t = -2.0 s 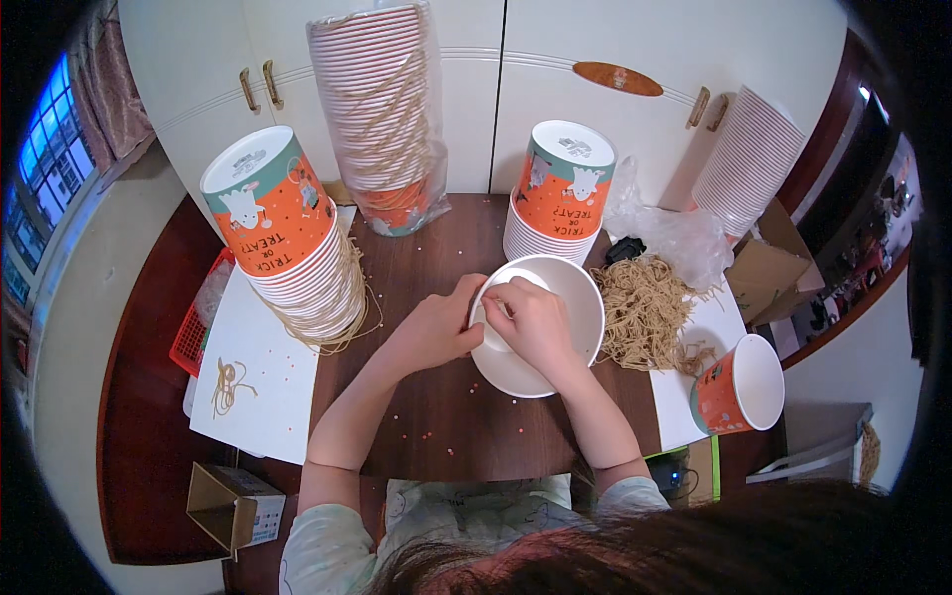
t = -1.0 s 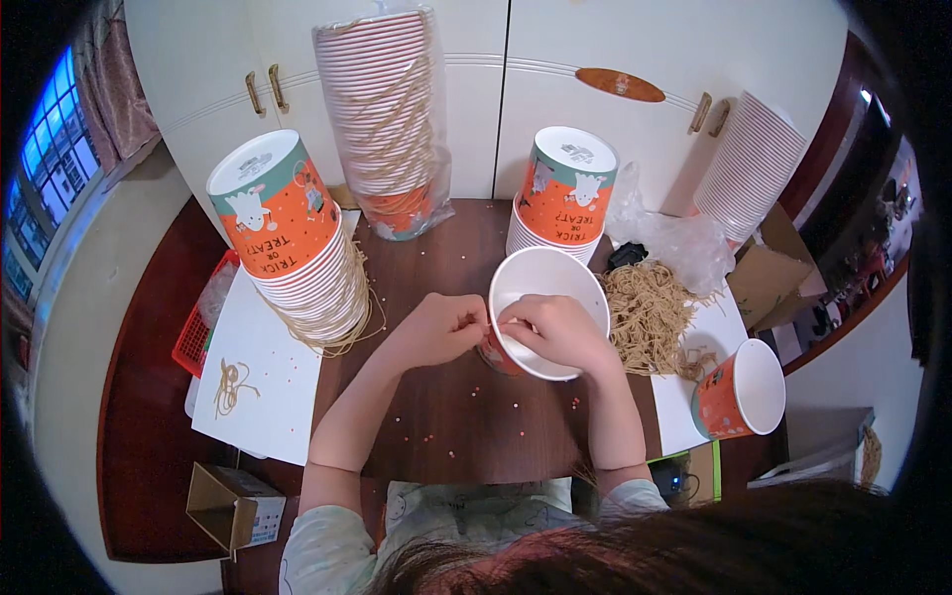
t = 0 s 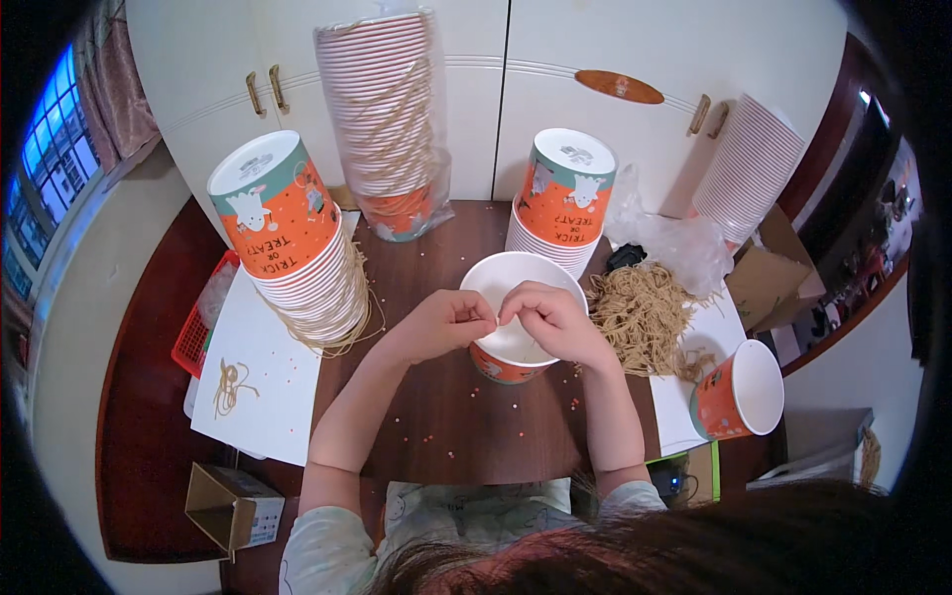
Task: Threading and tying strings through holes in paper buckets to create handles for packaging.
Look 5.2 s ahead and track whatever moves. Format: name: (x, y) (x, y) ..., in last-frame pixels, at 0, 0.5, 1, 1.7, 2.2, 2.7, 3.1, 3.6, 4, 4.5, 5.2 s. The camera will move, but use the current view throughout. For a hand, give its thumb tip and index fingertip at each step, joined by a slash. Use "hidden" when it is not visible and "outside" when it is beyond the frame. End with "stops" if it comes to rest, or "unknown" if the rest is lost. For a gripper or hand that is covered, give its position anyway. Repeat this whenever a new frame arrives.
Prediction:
piece of tan twine: (495, 323) (491, 317) (474, 329) (472, 321) (473, 316) (479, 315) (481, 315) (480, 315) (483, 316) (478, 320) (477, 320)
left hand: (491, 330)/(490, 329) (475, 320)/(476, 318) (470, 326)/(465, 314) (451, 332)/(448, 320) (459, 317)/(463, 306) (472, 328)/(469, 319) (475, 329)/(470, 318) (473, 324)/(473, 319) (467, 309)/(472, 311) (470, 308)/(473, 310) (461, 301)/(462, 296)
right hand: (513, 316)/(505, 314) (506, 317)/(508, 313) (478, 346)/(483, 334) (487, 323)/(491, 323) (485, 323)/(490, 322) (486, 323)/(490, 322) (486, 323)/(490, 320) (488, 324)/(491, 318) (481, 328)/(484, 307) (482, 320)/(484, 312) (487, 319)/(490, 318)

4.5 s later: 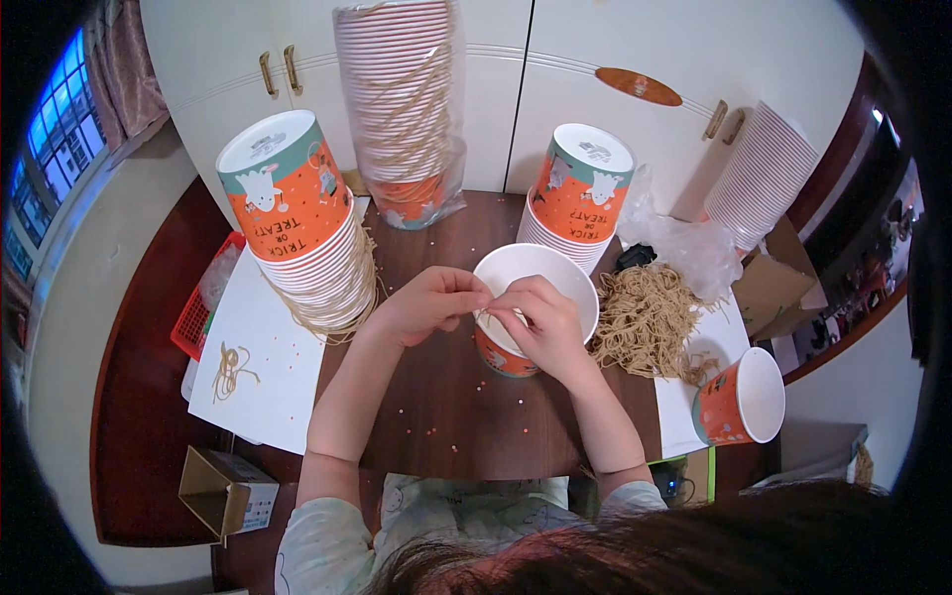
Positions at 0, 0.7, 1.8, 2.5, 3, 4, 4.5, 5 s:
piece of tan twine: (492, 312) (491, 312) (496, 313) (489, 322) (460, 380) (456, 404) stops
left hand: (485, 299)/(487, 301) (477, 292)/(477, 287) (488, 296)/(488, 297) (478, 305)/(478, 302) (443, 378)/(445, 374) (469, 370)/(477, 373) (467, 353)/(474, 353) (474, 352)/(476, 356)
right hand: (497, 312)/(499, 305) (502, 312)/(504, 311) (506, 306)/(507, 308) (501, 337)/(501, 330) (447, 448)/(446, 441) (455, 482)/(453, 478) (462, 497)/(453, 491) (460, 501)/(454, 496)

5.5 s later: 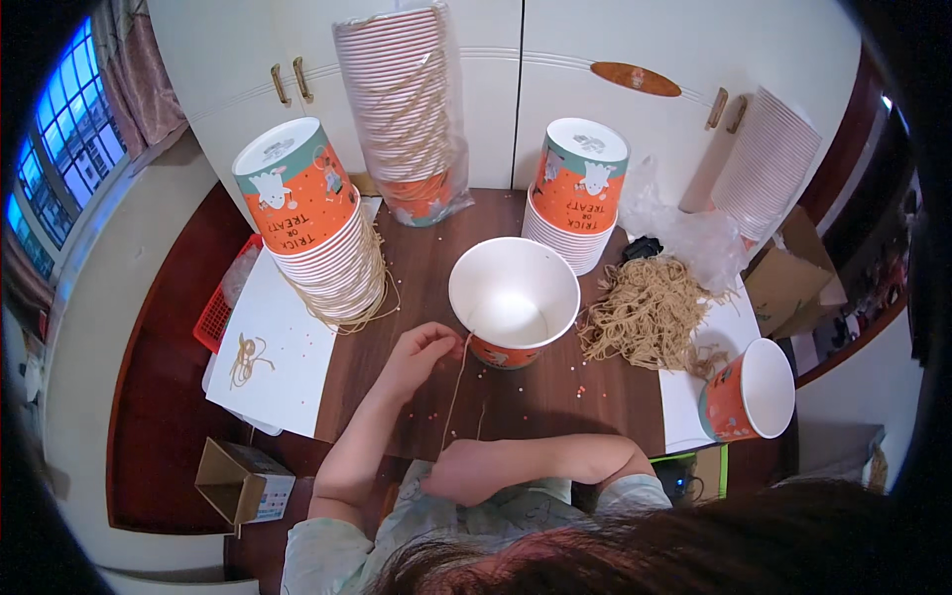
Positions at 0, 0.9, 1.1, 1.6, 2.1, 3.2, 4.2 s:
orange paper bucket with white interior: (513, 300) (523, 307) (536, 304) (547, 297) stops
piece of tan twine: (454, 397) (554, 425) (564, 375) (524, 277) (523, 277) (512, 292) (516, 294)
left hand: (455, 338)/(460, 339) (510, 255)/(511, 247) (496, 265)/(498, 255) (491, 293)/(487, 267) (486, 302)/(493, 260) unknown
right hand: (457, 492)/(446, 484) (703, 437)/(677, 446) (601, 290)/(600, 287) (531, 276)/(531, 275) (530, 276)/(514, 282) (507, 285)/(506, 283) (508, 295)/(505, 292)

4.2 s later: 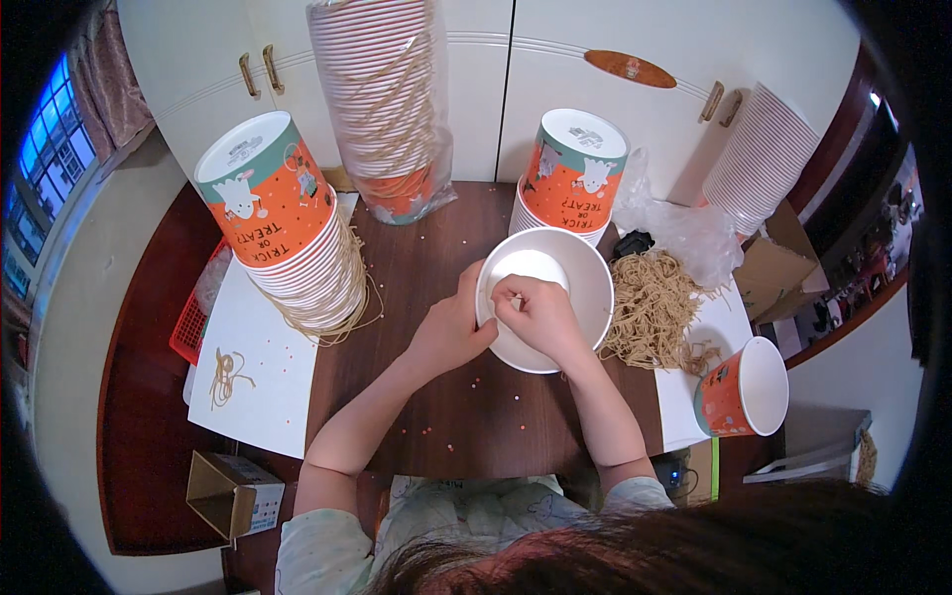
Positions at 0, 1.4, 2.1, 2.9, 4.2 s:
orange paper bucket with white interior: (544, 300) (549, 291) (535, 277) (508, 292) (506, 293)
piece of tan twine: (512, 299) (505, 300) (491, 299) (490, 317) (489, 306)
left hand: (492, 321)/(481, 262) (482, 304)/(480, 292) (464, 297)/(466, 298) (445, 274)/(444, 273) (476, 295)/(472, 288)

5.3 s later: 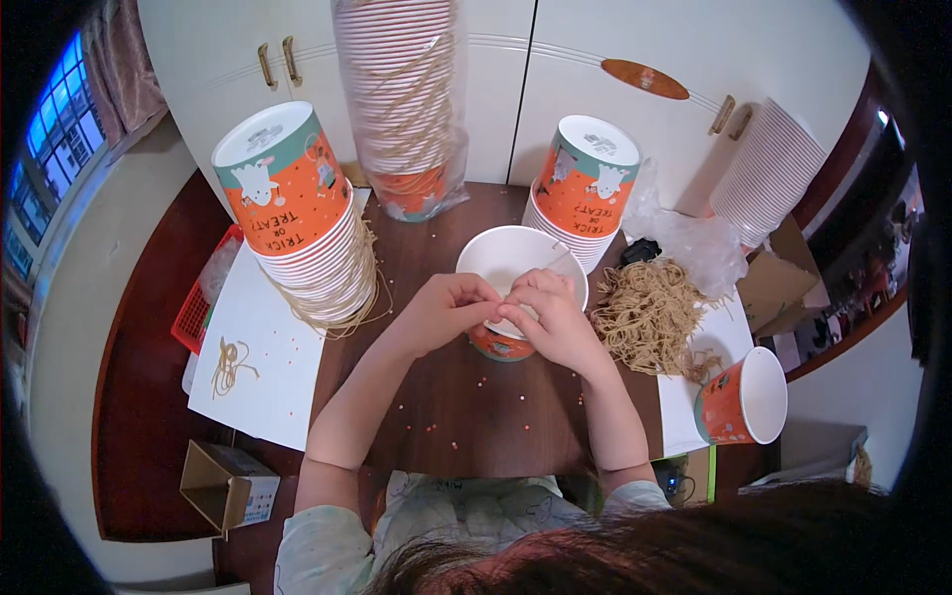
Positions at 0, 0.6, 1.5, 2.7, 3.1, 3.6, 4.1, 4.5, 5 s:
piece of tan twine: (521, 283) (520, 283) (525, 277) (501, 304) (500, 303) (500, 305) (497, 307) (504, 307) (495, 304)
left hand: (498, 306)/(498, 307) (485, 302)/(480, 301) (489, 309)/(472, 292) (478, 309)/(480, 303) (482, 307)/(489, 299) (491, 313)/(488, 306) (490, 308)/(484, 289) (487, 304)/(481, 285) (489, 299)/(479, 281)
right hand: (501, 316)/(507, 310) (502, 347)/(505, 340) (492, 327)/(497, 297) (503, 313)/(510, 291) (504, 308)/(513, 286) (503, 308)/(514, 287) (506, 309)/(511, 290) (510, 313)/(512, 293) (496, 313)/(501, 300)

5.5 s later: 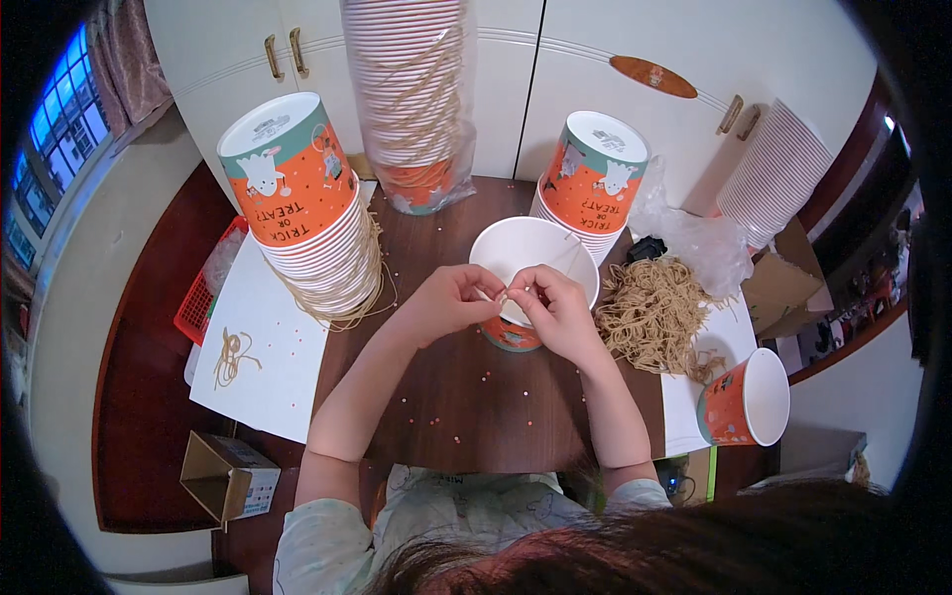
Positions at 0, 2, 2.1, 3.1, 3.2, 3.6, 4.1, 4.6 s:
piece of tan twine: (503, 296) (503, 305) (502, 305) (508, 304) (511, 308) (499, 325) (488, 335) (476, 334)
left hand: (499, 306)/(500, 294) (493, 291)/(491, 292) (492, 291)/(490, 292) (501, 316)/(503, 301) (499, 315)/(500, 304) (481, 329)/(482, 317) (491, 364)/(498, 354) (476, 353)/(484, 350)
right hand: (512, 294)/(515, 289) (515, 304)/(518, 302) (515, 303)/(518, 302) (520, 306)/(522, 287) (520, 308)/(522, 289) (512, 338)/(512, 326) (523, 379)/(511, 373) (518, 387)/(508, 386)

